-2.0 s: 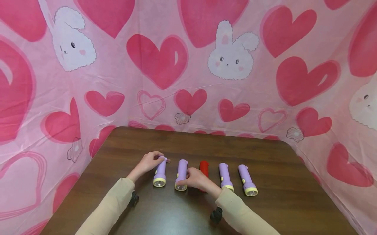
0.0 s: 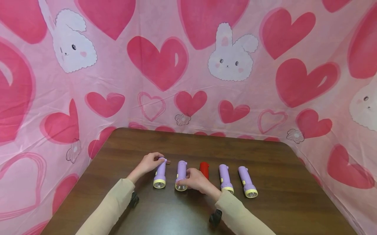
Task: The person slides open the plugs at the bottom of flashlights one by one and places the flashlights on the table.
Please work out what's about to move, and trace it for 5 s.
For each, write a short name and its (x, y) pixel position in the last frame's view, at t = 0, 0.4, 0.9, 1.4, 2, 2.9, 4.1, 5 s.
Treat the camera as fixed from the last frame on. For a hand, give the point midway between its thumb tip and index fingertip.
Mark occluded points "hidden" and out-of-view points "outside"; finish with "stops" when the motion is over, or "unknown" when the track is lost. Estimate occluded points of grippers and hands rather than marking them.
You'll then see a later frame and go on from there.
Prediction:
purple flashlight with yellow rim: (181, 176) (182, 174) (182, 171) (181, 169) (181, 166) stops
left hand: (163, 161) (162, 160) (161, 154) (168, 152) (174, 151) (178, 153) stops
right hand: (180, 182) (181, 180) (181, 176) (181, 175) (181, 173) stops

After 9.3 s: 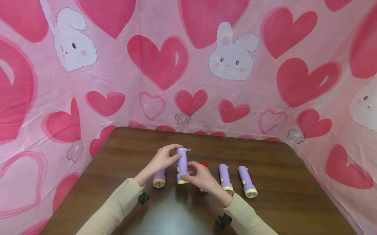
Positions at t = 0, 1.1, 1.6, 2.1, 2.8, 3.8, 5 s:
purple flashlight with yellow rim: (183, 165) (183, 166) (181, 167) (180, 169) (179, 172) (181, 173) (183, 174)
left hand: (182, 153) (183, 154) (182, 156) (181, 156) (181, 161) (182, 162) (184, 162)
right hand: (183, 173) (182, 173) (181, 174) (180, 176) (179, 180) (181, 180) (184, 178)

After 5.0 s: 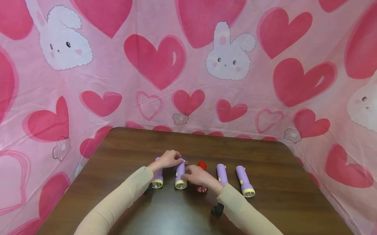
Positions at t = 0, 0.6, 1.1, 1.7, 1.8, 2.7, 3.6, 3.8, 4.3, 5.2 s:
right hand: (181, 178) (191, 173) (197, 172) (203, 173) (204, 174) (205, 179) (201, 183) stops

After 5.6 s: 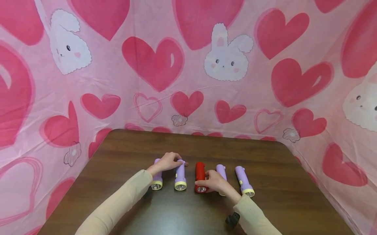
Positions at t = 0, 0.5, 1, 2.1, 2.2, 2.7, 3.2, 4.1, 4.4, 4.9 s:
red flashlight: (200, 177) (200, 177) (200, 177) (201, 173) (201, 173) (201, 171) (201, 170) stops
left hand: (181, 164) (181, 164) (181, 164) (182, 157) (182, 156) (185, 154) (186, 154) (192, 157) stops
right hand: (199, 184) (199, 184) (199, 183) (200, 179) stops

